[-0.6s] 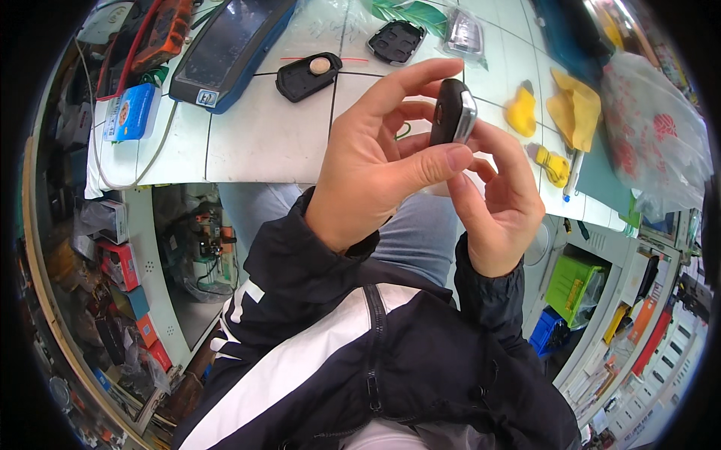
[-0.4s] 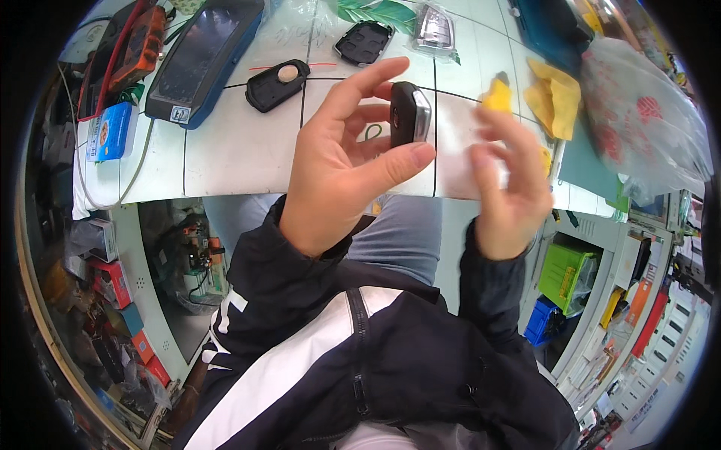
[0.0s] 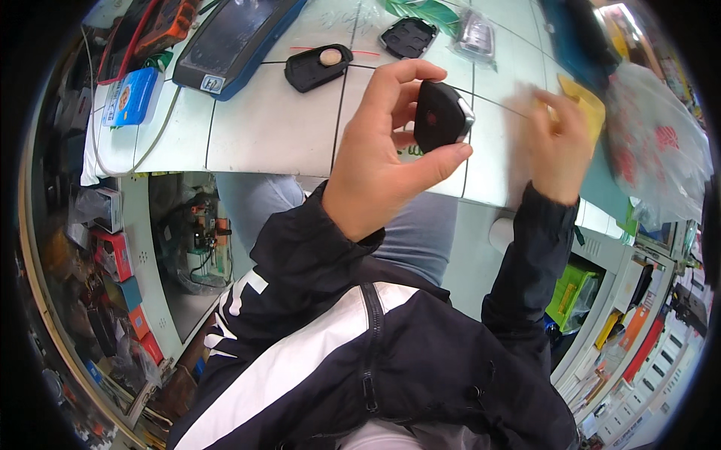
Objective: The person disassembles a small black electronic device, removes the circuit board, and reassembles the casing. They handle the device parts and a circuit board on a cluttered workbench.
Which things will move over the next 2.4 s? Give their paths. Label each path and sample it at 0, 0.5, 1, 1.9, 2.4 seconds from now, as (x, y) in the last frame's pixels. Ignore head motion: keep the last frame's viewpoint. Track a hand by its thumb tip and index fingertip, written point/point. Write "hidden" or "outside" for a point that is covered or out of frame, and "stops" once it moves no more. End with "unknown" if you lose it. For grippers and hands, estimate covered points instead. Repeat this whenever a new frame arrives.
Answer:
yellow-handled pry knife: (526, 140) (513, 170) (510, 178) (516, 122) (512, 123)
left hand: (463, 157)/(440, 75) (458, 152)/(443, 69) (459, 150)/(440, 70) (368, 27)/outside (175, 6)/outside
right hand: (539, 115)/(549, 95) (495, 162)/(523, 148) (493, 168)/(518, 156) (509, 123)/(514, 103) (524, 128)/(534, 109)

